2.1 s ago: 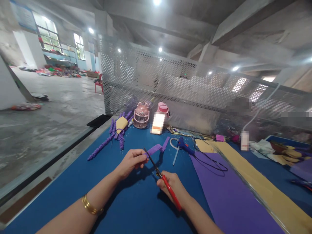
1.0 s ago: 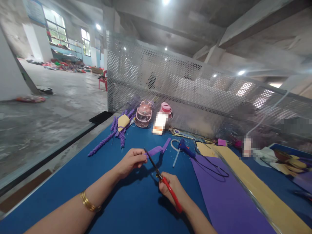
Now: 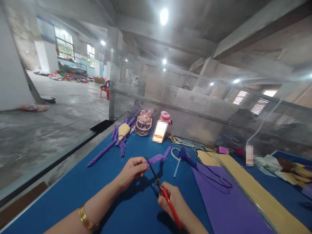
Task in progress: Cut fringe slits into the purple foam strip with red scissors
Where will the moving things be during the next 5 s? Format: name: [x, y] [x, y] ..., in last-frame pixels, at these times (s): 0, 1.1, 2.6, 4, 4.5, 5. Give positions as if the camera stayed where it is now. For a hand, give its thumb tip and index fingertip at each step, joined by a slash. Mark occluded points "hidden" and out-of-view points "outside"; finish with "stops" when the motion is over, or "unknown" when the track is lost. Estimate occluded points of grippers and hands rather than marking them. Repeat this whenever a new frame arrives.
right hand: [155, 197]/[163, 199] [152, 198]/[164, 196] [154, 195]/[160, 193] stops

